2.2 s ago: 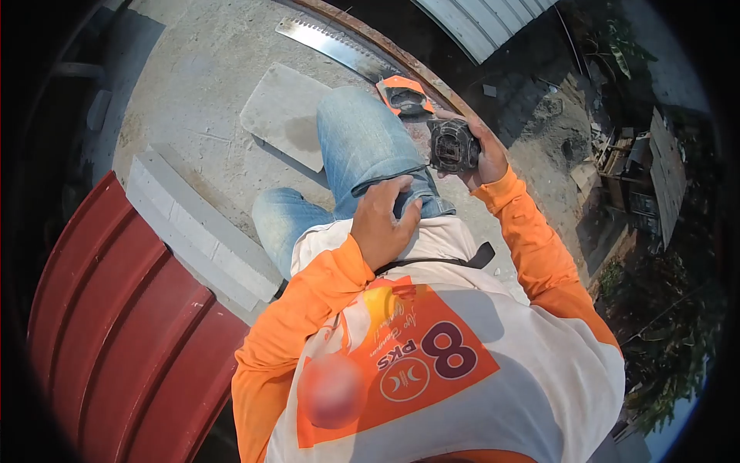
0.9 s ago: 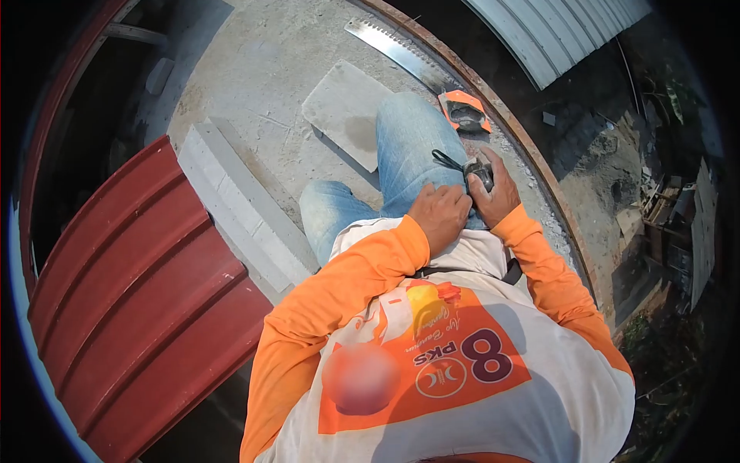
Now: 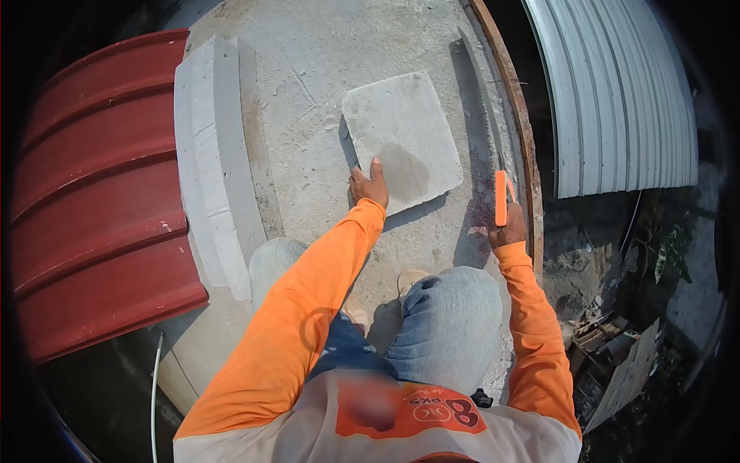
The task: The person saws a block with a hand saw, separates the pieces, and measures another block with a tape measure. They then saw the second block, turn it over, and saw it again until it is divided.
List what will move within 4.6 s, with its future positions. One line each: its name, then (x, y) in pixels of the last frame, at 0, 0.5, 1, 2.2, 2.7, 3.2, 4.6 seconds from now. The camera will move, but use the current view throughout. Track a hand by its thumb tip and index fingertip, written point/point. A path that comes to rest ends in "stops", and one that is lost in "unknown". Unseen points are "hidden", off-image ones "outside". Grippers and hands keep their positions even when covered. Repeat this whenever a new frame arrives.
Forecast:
hand saw with orange handle: (493, 139) (432, 170) (430, 183) (430, 193) (430, 191) (423, 176) (497, 181)
right hand: (494, 217)/(501, 214) (462, 269)/(467, 267) (450, 295)/(454, 292) (445, 296)/(447, 295) (444, 284)/(447, 283) (437, 276)/(441, 276) (491, 277)/(495, 279)

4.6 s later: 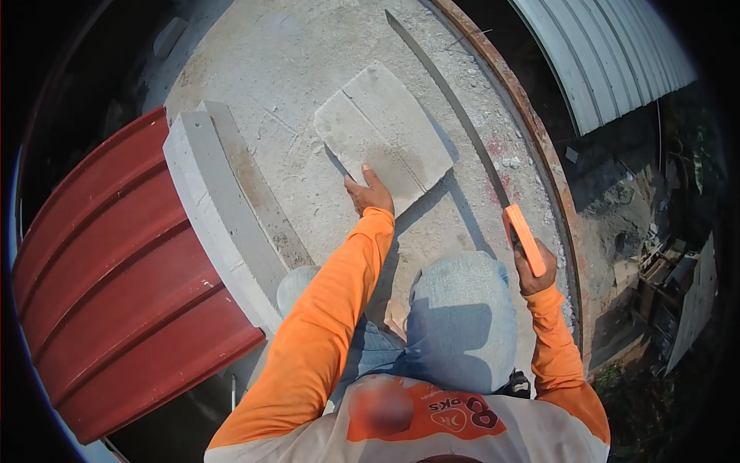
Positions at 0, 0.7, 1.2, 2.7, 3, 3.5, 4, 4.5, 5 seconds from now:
hand saw with orange handle: (481, 150) (501, 137) (521, 91) (495, 96) (505, 101) (482, 63) (279, 224) (237, 241) (264, 265)
grey concrete block with dark stain: (384, 137) (386, 136) (377, 121) (234, 140) (238, 167) (254, 158) (273, 157) (268, 158) (269, 146)
left hand: (364, 166)/(346, 178) (336, 111)/(309, 108) (443, 191)/(467, 157) (211, 143)/(183, 128) (223, 190)/(193, 180) (243, 182)/(204, 159) (251, 163)/(223, 138) (221, 141)/(220, 139) (207, 125)/(212, 137)
right hand: (515, 254)/(520, 255) (556, 241)/(558, 240) (594, 181)/(609, 188) (572, 183)/(601, 193) (578, 186)/(602, 195) (617, 214)/(622, 206) (409, 323)/(394, 283) (337, 340)/(313, 309) (367, 387)/(344, 361)

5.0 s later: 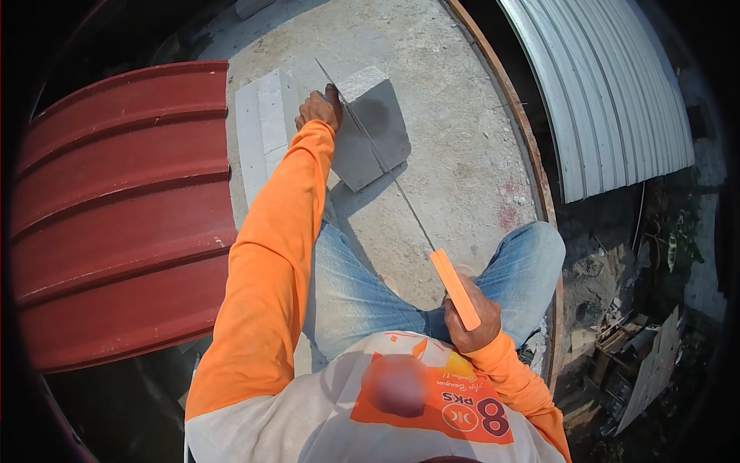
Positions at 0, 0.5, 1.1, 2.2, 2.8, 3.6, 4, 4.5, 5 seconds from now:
hand saw with orange handle: (404, 194) (389, 168) (412, 210) (375, 142) (384, 157) (379, 135) (408, 190) (354, 126) (343, 121)
left hand: (331, 88)/(320, 101) (326, 94)/(319, 104) (322, 99)/(319, 102) (327, 103)/(322, 103) stops
right hand: (454, 304)/(454, 270) (428, 264)/(429, 226) (459, 310)/(458, 272) (421, 241)/(419, 198) (426, 254)/(425, 214) (422, 228)/(418, 188) (448, 276)/(444, 232) (399, 205)/(394, 164) (391, 197)/(385, 159)

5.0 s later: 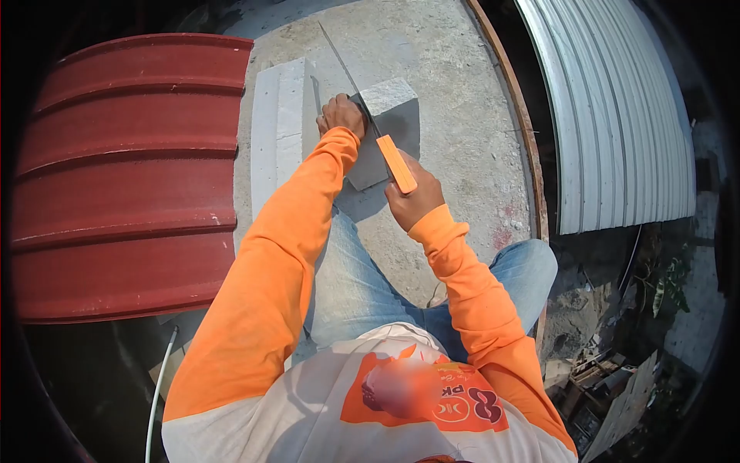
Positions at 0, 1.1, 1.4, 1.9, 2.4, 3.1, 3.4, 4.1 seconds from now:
hand saw with orange handle: (370, 119) (398, 159) (376, 111) (371, 106) (378, 117) (430, 220) (378, 123) (425, 217)
right hand: (403, 198)/(403, 162) (430, 253)/(432, 211) (414, 192)/(409, 158) (399, 179)/(398, 149) (404, 202)/(405, 166) (463, 313)/(463, 270) (411, 195)/(404, 167) (457, 306)/(455, 265)

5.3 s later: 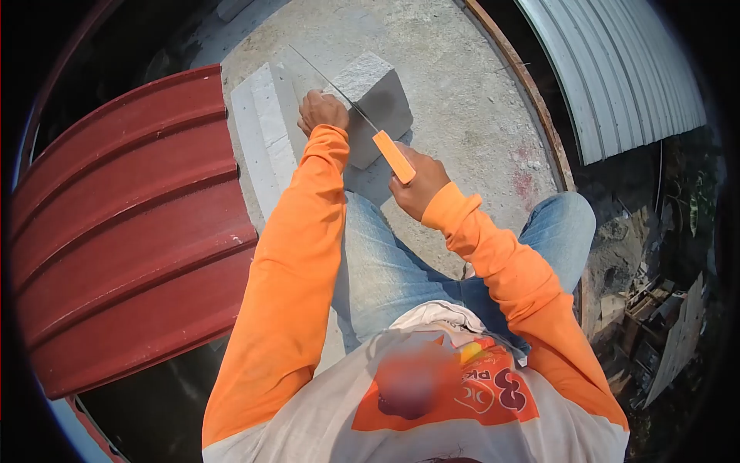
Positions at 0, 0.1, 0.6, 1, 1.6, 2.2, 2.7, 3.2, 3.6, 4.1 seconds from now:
hand saw with orange handle: (360, 112) (359, 119) (377, 124) (358, 115) (385, 117) (400, 136) (380, 137) (392, 128) (400, 134) (395, 130)
grey concrete block with dark stain: (370, 106) (366, 108) (370, 104) (368, 105) (378, 103) (393, 113) (392, 111) (388, 113) (393, 114) (388, 109)
left hand: (326, 94)/(319, 93) (319, 91)/(312, 95) (328, 85)/(321, 90) (333, 99)/(327, 103) (347, 97)/(333, 101) (412, 83)/(378, 54) (415, 89)/(388, 61) stops
right hand: (408, 182)/(401, 150) (412, 189)/(402, 158) (437, 206)/(425, 169) (412, 186)/(400, 154) (436, 169)/(431, 157) (430, 198)/(425, 167) (404, 185)/(402, 155) (413, 186)/(413, 168) (430, 204)/(426, 173) (433, 188)/(422, 161)

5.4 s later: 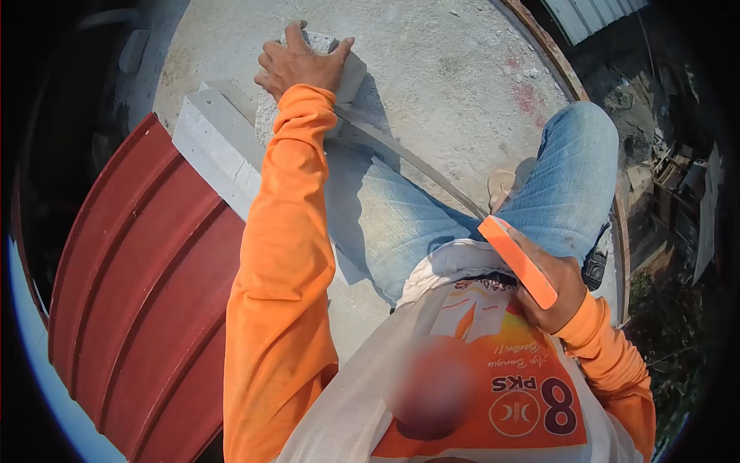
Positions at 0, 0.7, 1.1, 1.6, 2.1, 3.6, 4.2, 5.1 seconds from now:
hand saw with orange handle: (437, 179) (341, 109) (428, 141) (434, 147) (457, 164) (418, 147) (400, 131) (409, 121)
grey concrete block with dark stain: (328, 79) (331, 82) (332, 78) (323, 78) (328, 82) (284, 84) (284, 87) (295, 88)
left hand: (347, 42)/(299, 25) (347, 46)/(297, 27) (342, 40)/(293, 24) (348, 44)/(299, 25) (336, 38)/(286, 26) (273, 55)/(219, 59) (273, 56)/(227, 64) (268, 55)/(225, 66)
right hand: (517, 261)/(498, 210) (397, 160)/(384, 142) (482, 202)/(459, 159) (494, 206)/(468, 168) (522, 229)/(504, 186) (505, 214)/(480, 179) (488, 191)/(461, 158) (467, 174)/(450, 139)

